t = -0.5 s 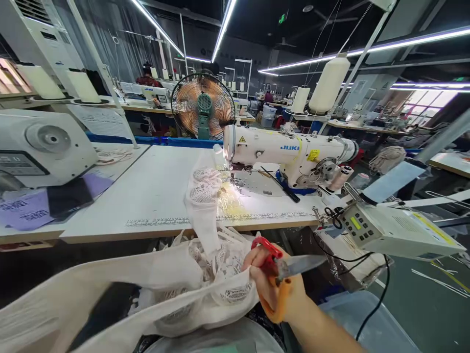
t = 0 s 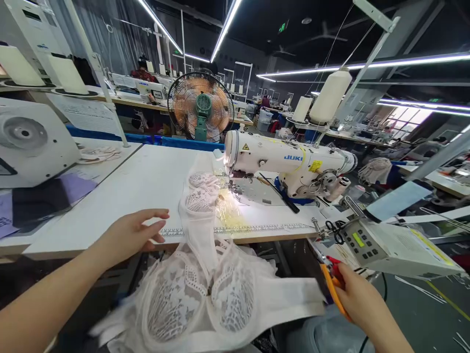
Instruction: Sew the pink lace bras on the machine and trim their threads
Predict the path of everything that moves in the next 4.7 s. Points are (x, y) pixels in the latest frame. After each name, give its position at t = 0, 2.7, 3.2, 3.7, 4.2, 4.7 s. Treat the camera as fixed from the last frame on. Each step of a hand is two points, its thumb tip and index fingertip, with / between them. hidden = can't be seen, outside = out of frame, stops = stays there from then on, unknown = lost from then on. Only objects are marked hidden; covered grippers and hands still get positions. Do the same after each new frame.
red and orange scissors: (330, 275) (241, 220) (260, 205) (240, 224) (252, 214) (248, 212)
pink lace bra: (201, 204) (204, 256) (195, 237) (228, 268) (235, 262) (238, 263)
right hand: (328, 279)/(334, 284) (234, 234)/(248, 224) (247, 220)/(261, 214) (244, 237)/(255, 229) (258, 233)/(259, 224) (254, 229)/(263, 222)

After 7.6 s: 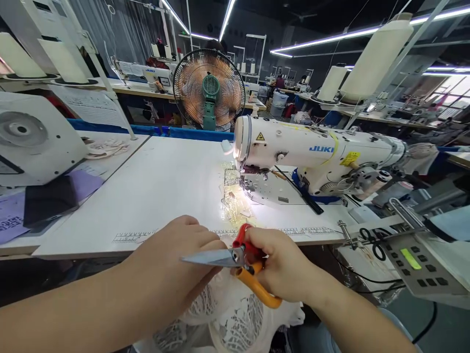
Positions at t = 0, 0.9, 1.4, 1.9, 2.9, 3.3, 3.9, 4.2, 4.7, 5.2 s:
red and orange scissors: (241, 261) (268, 267) (275, 282) (275, 287) (282, 226) (270, 225) (240, 255) (238, 251) (238, 248) (245, 244)
pink lace bra: (220, 316) (201, 295) (195, 301) (206, 299) (218, 288) (228, 294) (201, 284) (197, 282) stops
left hand: (216, 257)/(222, 274) (182, 238)/(181, 230) (180, 238)/(179, 244) (184, 219)/(164, 232) (230, 230)/(225, 245) (243, 242)/(233, 249) (231, 231)/(221, 239) (227, 227)/(222, 234) (223, 229)/(220, 234) (223, 226)/(213, 232)
right hand: (242, 273)/(248, 271) (248, 261)/(259, 262) (252, 263)/(265, 265) (240, 293)/(256, 284) (249, 240)/(250, 229) (239, 233)/(251, 228) (244, 285)/(246, 267) (237, 279)/(252, 265) (235, 275)/(255, 263) (239, 254)/(261, 258)

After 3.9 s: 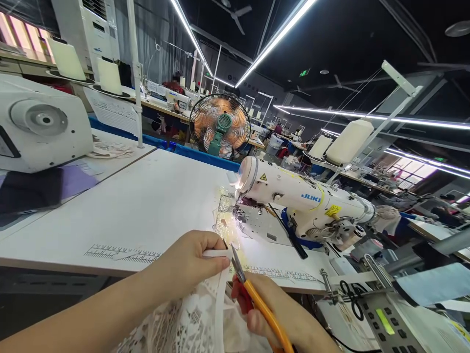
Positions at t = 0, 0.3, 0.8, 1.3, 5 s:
red and orange scissors: (247, 286) (244, 283) (243, 281) (245, 279) (280, 227)
left hand: (235, 261)/(222, 268) (231, 257)/(223, 263) (228, 258)/(223, 263) (227, 255)/(214, 260) unknown
right hand: (244, 322)/(238, 306) (235, 315)/(243, 304) (232, 311)/(246, 303) (233, 289)/(251, 298) (300, 261)/(308, 257)

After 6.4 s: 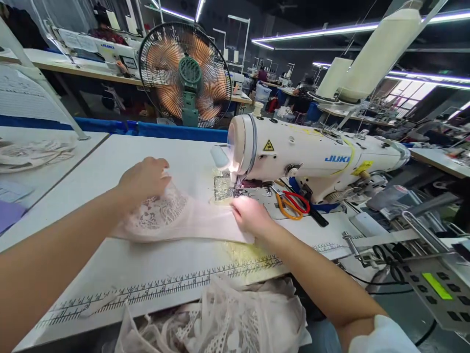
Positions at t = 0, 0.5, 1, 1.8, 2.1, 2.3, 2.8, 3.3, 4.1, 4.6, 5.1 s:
pink lace bra: (173, 216) (191, 218) (180, 203) (173, 205) (174, 204) (174, 205) (169, 205) stops
left hand: (176, 176)/(176, 178) (218, 196)/(209, 206) unknown
right hand: (236, 212)/(230, 216) (229, 247)/(230, 215) (244, 233)/(241, 231) (239, 252)/(236, 235) (239, 252)/(235, 234) (237, 252)/(232, 235) (238, 253)/(231, 235) (241, 243)/(236, 229) (240, 248)/(235, 236) stops

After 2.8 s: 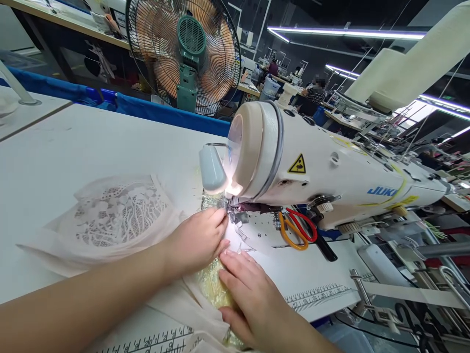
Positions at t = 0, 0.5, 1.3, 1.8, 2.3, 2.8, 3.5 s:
pink lace bra: (128, 224) (128, 224) (128, 217) (128, 216) (128, 216) (127, 213) (124, 215)
left hand: (228, 239)/(224, 229) (222, 241)/(225, 226) (211, 236)/(225, 233) (215, 242)/(228, 236) (217, 247)/(227, 245) (214, 235)/(224, 233) (205, 222)/(220, 221)
right hand: (222, 311)/(216, 278) (229, 297)/(225, 271) (226, 309)/(221, 283) (226, 307)/(221, 285) (227, 307)/(221, 285) (226, 307)/(221, 286) (216, 319)/(211, 305)

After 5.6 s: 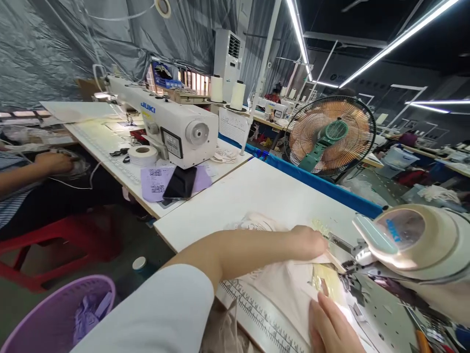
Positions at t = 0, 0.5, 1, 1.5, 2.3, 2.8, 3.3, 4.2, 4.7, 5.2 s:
pink lace bra: (275, 275) (275, 228) (286, 257) (280, 228) (281, 231) (281, 228) (287, 233) (288, 224) (287, 220) hidden
left hand: (320, 258)/(318, 249) (321, 275)/(329, 279) unknown
right hand: (313, 322)/(307, 302) (326, 297)/(319, 287) (317, 314)/(326, 304) (315, 313)/(324, 285) (340, 335)/(343, 305) (337, 334)/(341, 303) (336, 330)/(342, 299) (336, 331)/(340, 301) (335, 331)/(340, 302) (357, 336)/(348, 308)

